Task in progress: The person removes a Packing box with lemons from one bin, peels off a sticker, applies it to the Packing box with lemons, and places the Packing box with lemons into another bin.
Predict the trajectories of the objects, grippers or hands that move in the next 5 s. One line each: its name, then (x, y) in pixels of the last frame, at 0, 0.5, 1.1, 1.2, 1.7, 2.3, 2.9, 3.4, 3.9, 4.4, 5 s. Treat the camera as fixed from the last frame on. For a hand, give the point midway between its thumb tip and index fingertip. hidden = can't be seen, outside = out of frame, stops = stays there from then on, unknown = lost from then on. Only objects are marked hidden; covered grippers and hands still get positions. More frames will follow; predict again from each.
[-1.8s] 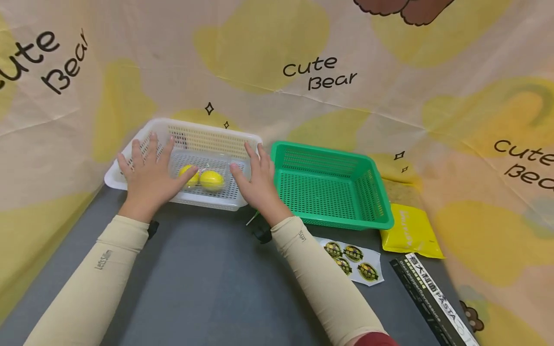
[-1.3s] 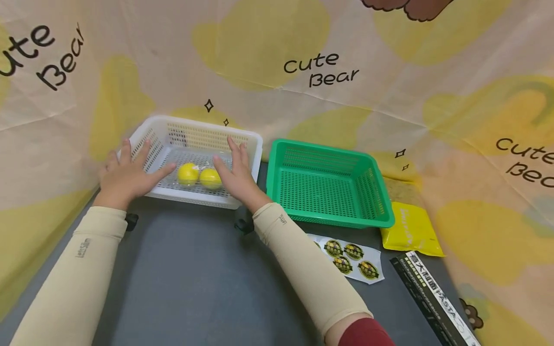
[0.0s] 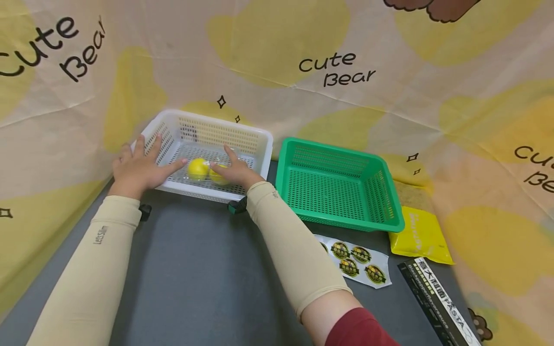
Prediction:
clear plastic box with two lemons: (209, 168) (211, 167) (207, 166) (207, 165) (207, 160) (212, 149) (216, 146) (240, 160) (272, 199) (262, 244) (251, 249)
right hand: (213, 154) (220, 152) (222, 147) (223, 147) (227, 143) (236, 135) (240, 132) (269, 147) (301, 189) (290, 235) (274, 239)

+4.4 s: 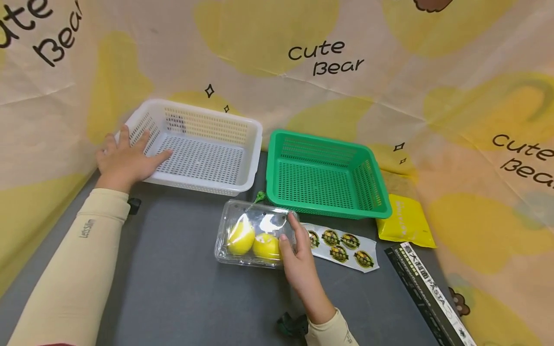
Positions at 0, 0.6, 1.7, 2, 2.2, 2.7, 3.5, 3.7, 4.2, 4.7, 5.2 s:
clear plastic box with two lemons: (254, 235) (243, 240) (250, 243) stops
round black and gold sticker: (338, 254) (338, 254) (338, 254) (338, 254) (338, 254) (338, 254) (340, 252) (350, 243) (345, 237) (304, 230) (262, 232)
left hand: (153, 138) (152, 138) (144, 133) (152, 140) (252, 203) (333, 280) unknown
right hand: (281, 224) (266, 229) (339, 239) (351, 238) (354, 239) (346, 244) (344, 246) (354, 244) (349, 236) (307, 227) (265, 224)

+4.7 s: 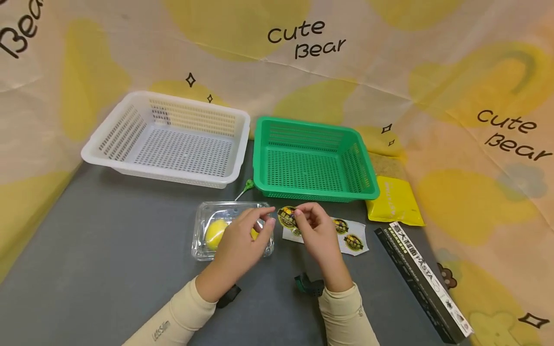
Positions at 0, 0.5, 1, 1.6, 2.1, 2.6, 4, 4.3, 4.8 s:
round black and gold sticker: (287, 216) (245, 219) (238, 225) stops
left hand: (272, 217) (237, 214) (231, 222) (232, 223) (230, 224) (227, 221) (226, 221) (225, 221) (221, 220)
right hand: (291, 213) (249, 211) (242, 222) (243, 223) (240, 227) (232, 235) (241, 230) (245, 230) (253, 228)

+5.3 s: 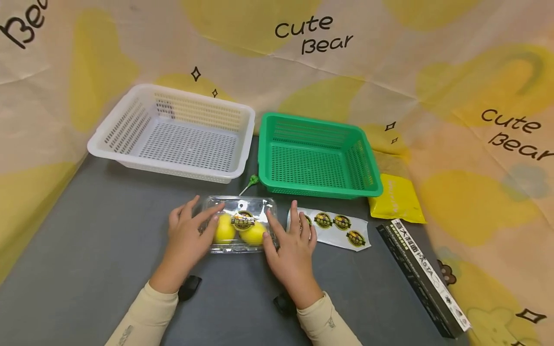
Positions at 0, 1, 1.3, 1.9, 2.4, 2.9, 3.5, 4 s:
clear plastic box with two lemons: (239, 225) (240, 225) (240, 224) (237, 221) (248, 217) (304, 164) (314, 161) hidden
round black and gold sticker: (242, 220) (242, 221) (243, 220) (240, 217) (251, 212) (310, 159) (318, 157) hidden
left hand: (217, 212) (223, 214) (225, 216) (221, 215) (230, 209) (290, 153) (306, 150) unknown
right hand: (264, 223) (363, 154) (361, 158) unknown

